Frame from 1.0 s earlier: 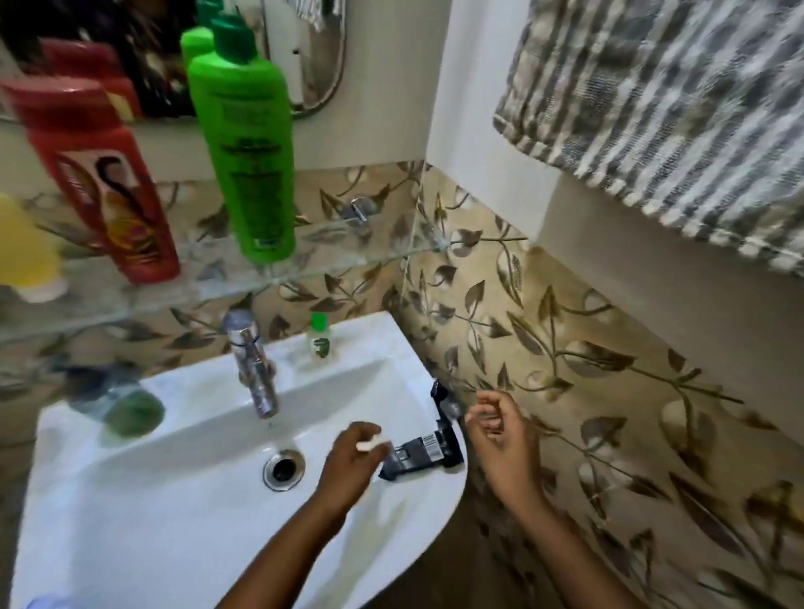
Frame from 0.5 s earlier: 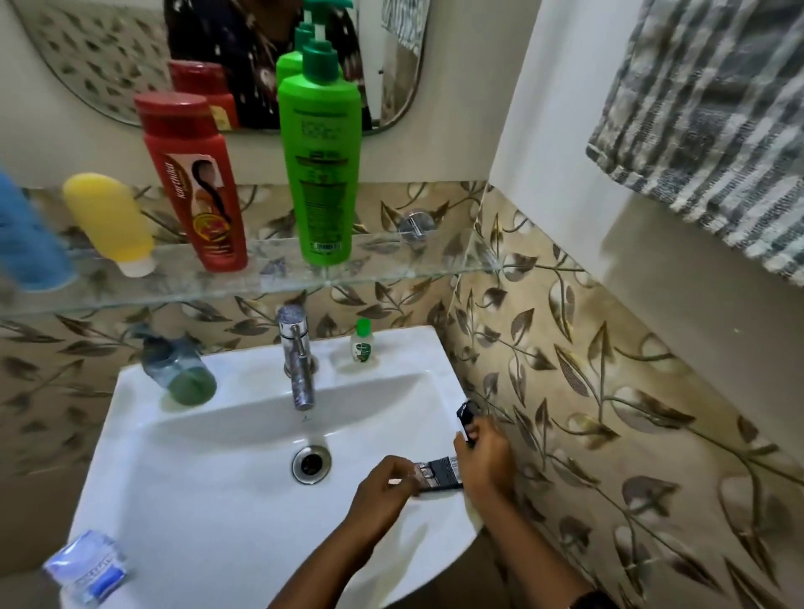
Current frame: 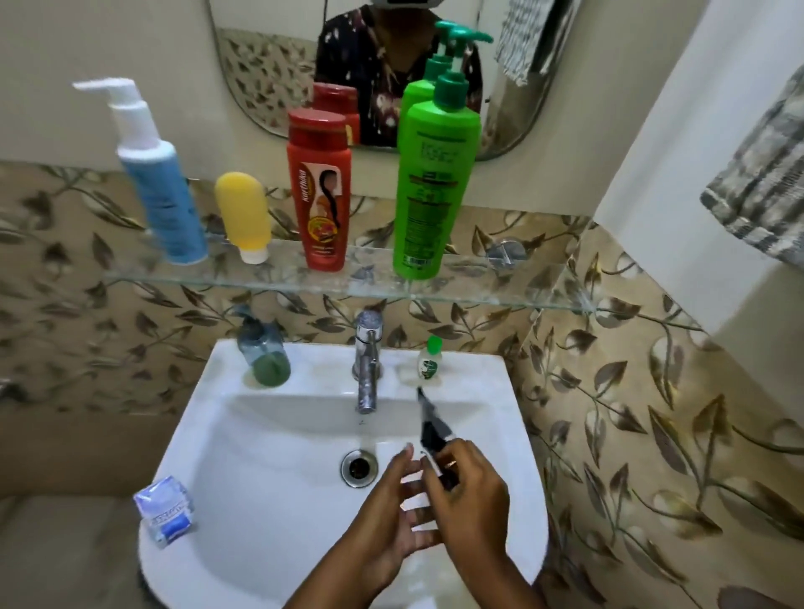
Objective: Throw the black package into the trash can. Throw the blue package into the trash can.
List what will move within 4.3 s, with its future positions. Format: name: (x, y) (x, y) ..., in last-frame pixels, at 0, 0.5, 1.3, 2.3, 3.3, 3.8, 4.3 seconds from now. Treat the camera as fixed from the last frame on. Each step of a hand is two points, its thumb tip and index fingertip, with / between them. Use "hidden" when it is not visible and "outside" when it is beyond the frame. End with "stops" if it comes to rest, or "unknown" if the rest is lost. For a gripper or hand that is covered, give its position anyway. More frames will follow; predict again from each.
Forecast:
black package: (435, 437) (204, 450) (94, 494) (126, 508) (176, 547) stops
small blue and white package: (165, 510) (165, 510) (165, 510) (165, 510) (165, 510) (165, 510) (300, 474)
left hand: (419, 448)/(442, 473) (162, 466)/(185, 457) outside/(29, 491) outside/(4, 534) (22, 512)/(53, 510) (89, 461)/(111, 454) (200, 472)/(217, 471)
right hand: (423, 469)/(435, 468) (174, 514)/(158, 497) (77, 464)/(66, 458) (91, 471)/(99, 469) (139, 457)/(145, 441) (358, 488)/(365, 476) (310, 493)/(341, 470)

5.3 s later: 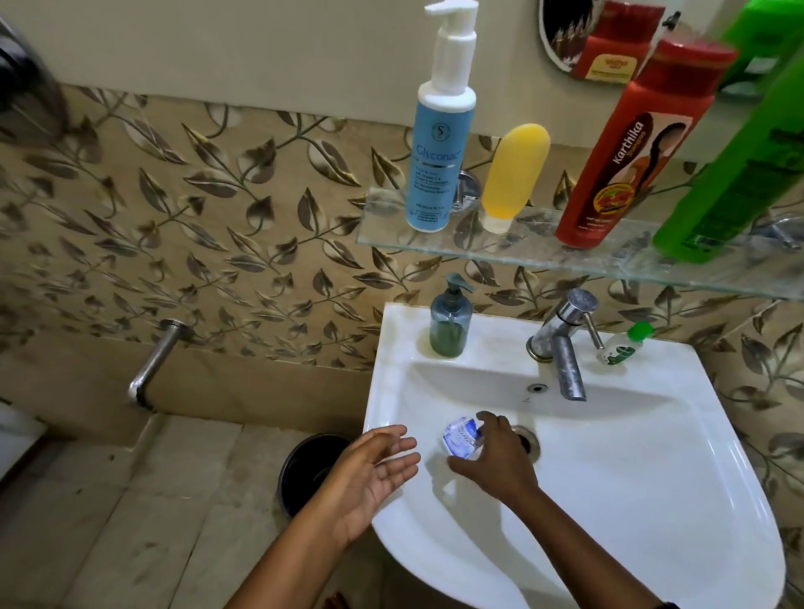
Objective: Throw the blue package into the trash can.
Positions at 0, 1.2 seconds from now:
small blue and white package: (461, 437) (287, 453)
left hand: (397, 435)/(409, 433) (241, 449)/(236, 447)
right hand: (448, 461)/(476, 416) (292, 441)/(303, 397)

